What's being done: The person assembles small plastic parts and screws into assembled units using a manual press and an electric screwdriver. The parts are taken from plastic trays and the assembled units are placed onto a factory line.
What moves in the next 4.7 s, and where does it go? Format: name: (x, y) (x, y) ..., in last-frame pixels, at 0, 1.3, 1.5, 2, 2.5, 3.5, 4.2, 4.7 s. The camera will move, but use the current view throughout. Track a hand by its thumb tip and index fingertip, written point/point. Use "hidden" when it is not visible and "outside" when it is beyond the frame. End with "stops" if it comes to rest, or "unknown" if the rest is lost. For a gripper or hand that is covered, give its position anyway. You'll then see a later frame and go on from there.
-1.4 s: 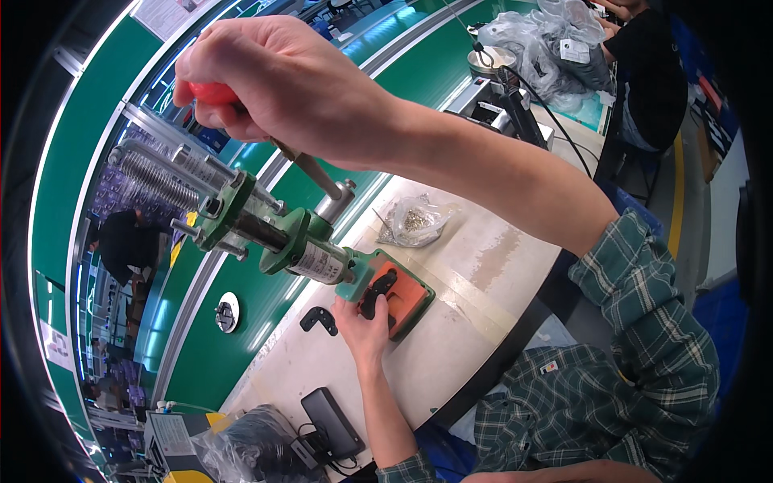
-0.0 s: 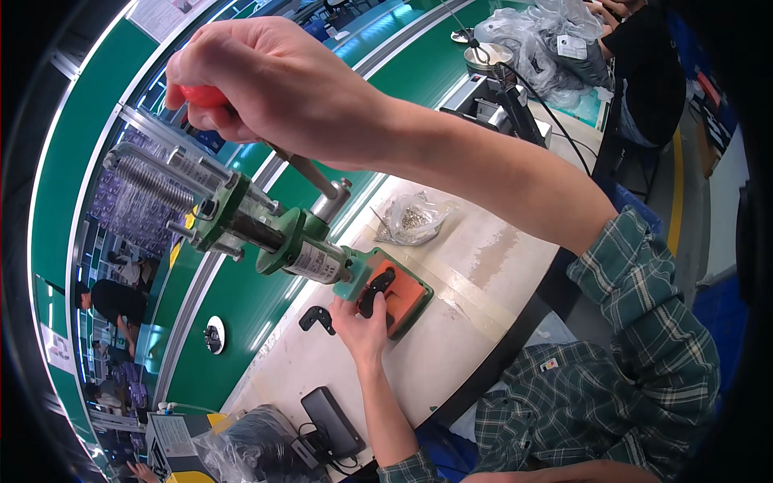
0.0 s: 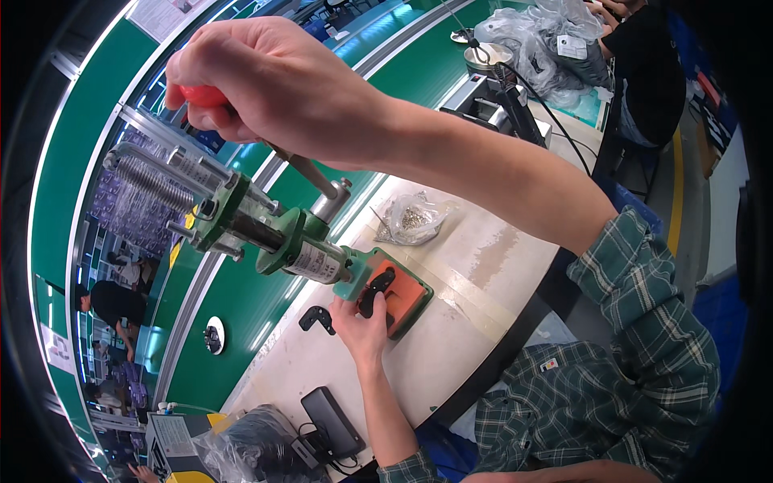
metal press lever with red ball knob: (287, 153) (291, 156) (290, 157) (324, 175) (387, 195) (421, 213) (395, 201) (378, 208)
right hand: (178, 75)/(186, 113) (180, 73)/(188, 116) (179, 74)/(188, 117) (247, 98)/(256, 151) (447, 275)/(436, 258) (486, 322)/(488, 311) (468, 283)/(457, 276) (451, 292)/(450, 282)

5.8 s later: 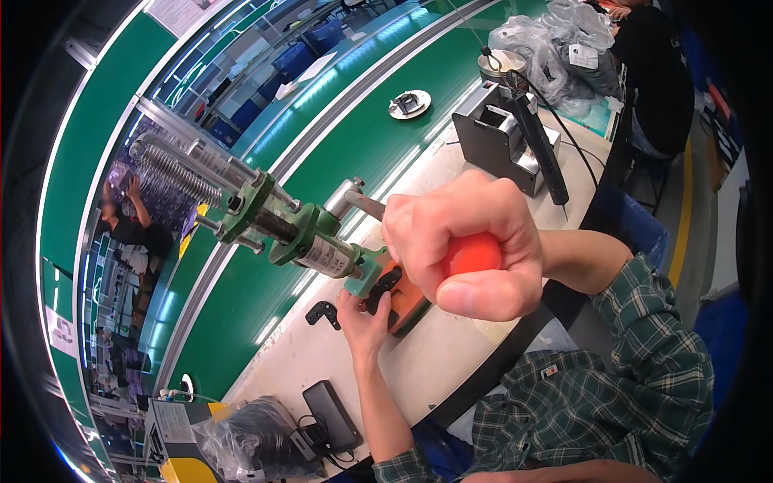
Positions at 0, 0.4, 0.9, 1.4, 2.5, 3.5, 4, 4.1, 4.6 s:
metal press lever with red ball knob: (378, 210) (314, 170) (286, 126) (279, 128) stops
right hand: (446, 294)/(444, 288) (256, 131)/(253, 130) (246, 101)/(242, 96) (408, 279)/(402, 277) (402, 273)/(390, 270) (391, 284)/(385, 275) (396, 267)/(390, 253) (395, 261)/(387, 251) (394, 254)/(388, 251)

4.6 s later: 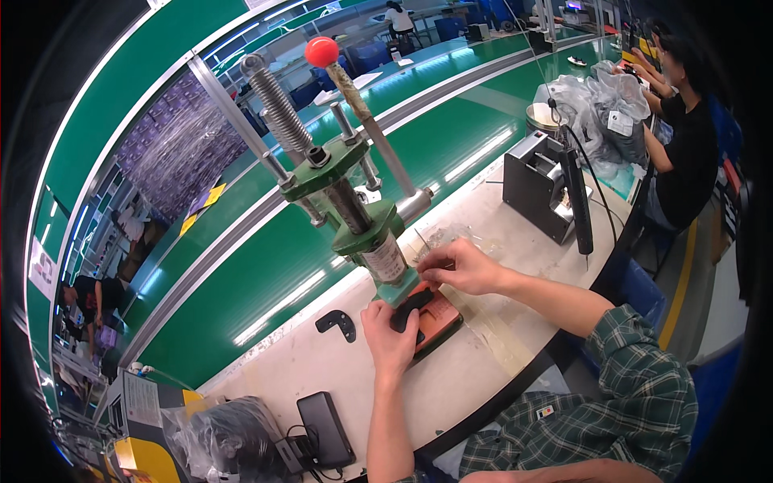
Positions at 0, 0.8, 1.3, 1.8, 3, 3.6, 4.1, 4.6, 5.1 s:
metal press lever with red ball knob: (366, 120) (366, 120) (366, 120) (366, 120) (366, 120) (370, 117) (398, 114) stops
right hand: (428, 273)/(421, 270) (419, 301)/(411, 295) (417, 301)/(412, 297) (419, 303)/(412, 297) (510, 88)/(473, 66) (300, 23)/(302, 55) outside/(323, 40) stops

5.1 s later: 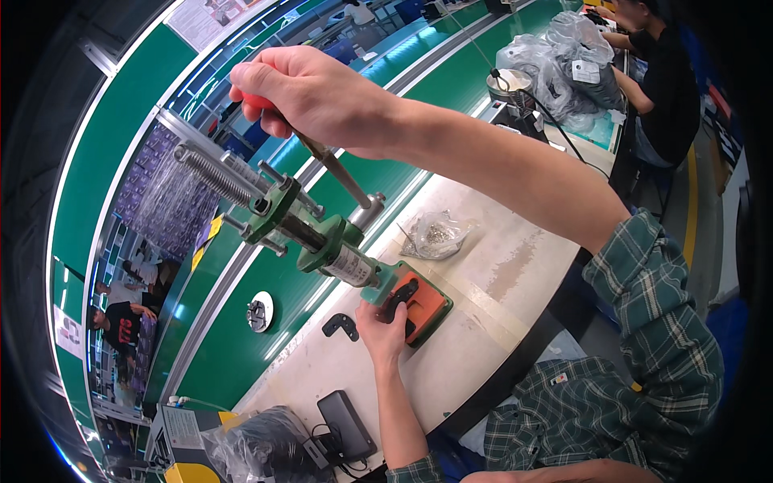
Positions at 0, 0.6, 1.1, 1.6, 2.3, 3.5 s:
metal press lever with red ball knob: (316, 147) (313, 149) (317, 147) (316, 148) (317, 150) (400, 214)
right hand: (231, 71)/(234, 106) (231, 72)/(232, 103) (231, 73)/(235, 105) (233, 73)/(236, 104) (235, 75)/(239, 106) (462, 241)/(440, 232)

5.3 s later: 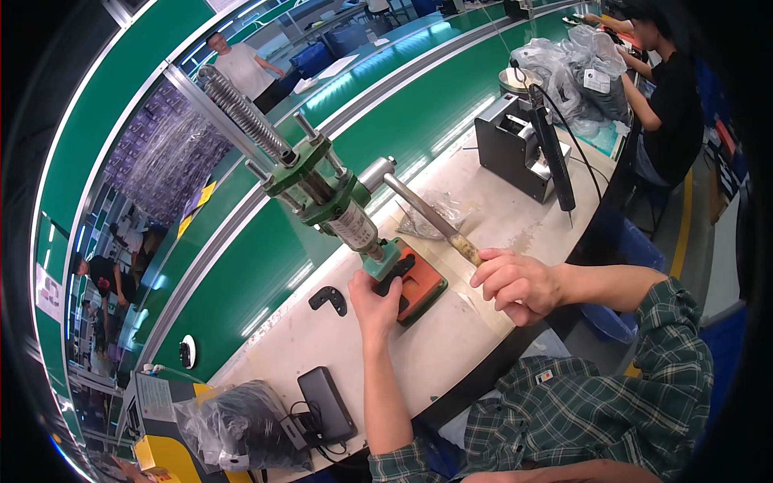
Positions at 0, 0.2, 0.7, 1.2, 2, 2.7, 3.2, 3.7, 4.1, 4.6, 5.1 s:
metal press lever with red ball knob: (452, 234) (451, 234) (434, 192) (423, 168) (424, 168) (452, 211) (444, 235) (412, 166) (342, 110) (313, 114) (313, 114)
black curved plastic part: (394, 272) (395, 271) (389, 274) (391, 272) (392, 272) (393, 272) (393, 270) (387, 274) (396, 265) (375, 274) (374, 272)
right hand: (501, 295)/(499, 302) (501, 294)/(498, 302) (509, 223)/(500, 226) (496, 171)/(469, 167) (497, 170)/(471, 168) (521, 265)/(516, 276) (488, 297)/(480, 299) (449, 176)/(453, 175) (297, 49)/(292, 16) (532, 314)/(531, 310) (522, 324)/(520, 321)

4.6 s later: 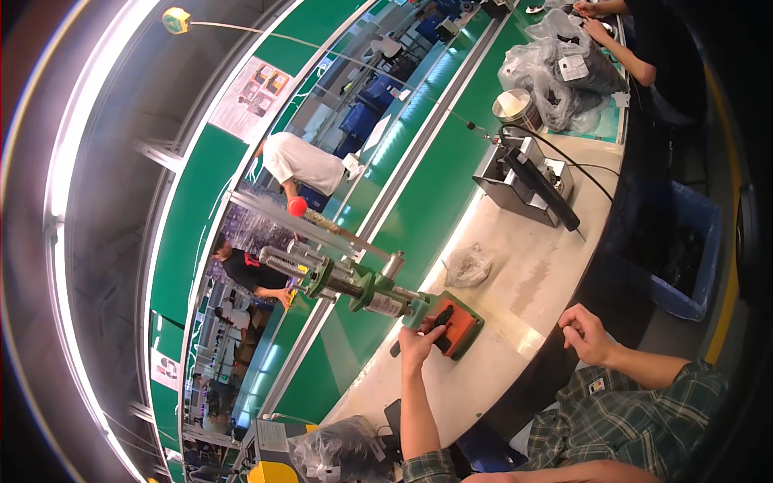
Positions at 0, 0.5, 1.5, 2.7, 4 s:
black curved plastic part: (437, 320) (437, 318) (525, 279) (531, 267) hidden
black corded electric screwdriver: (541, 188) (541, 188) (535, 177) (521, 121) (520, 121)
left hand: (443, 328)/(431, 317) (439, 328)/(424, 328) (526, 289)/(509, 287) (542, 293)/(522, 278) unknown
right hand: (563, 330)/(561, 327) (553, 341)/(552, 338) (544, 193)/(552, 171) (497, 116)/(506, 111) (497, 120)/(506, 116)

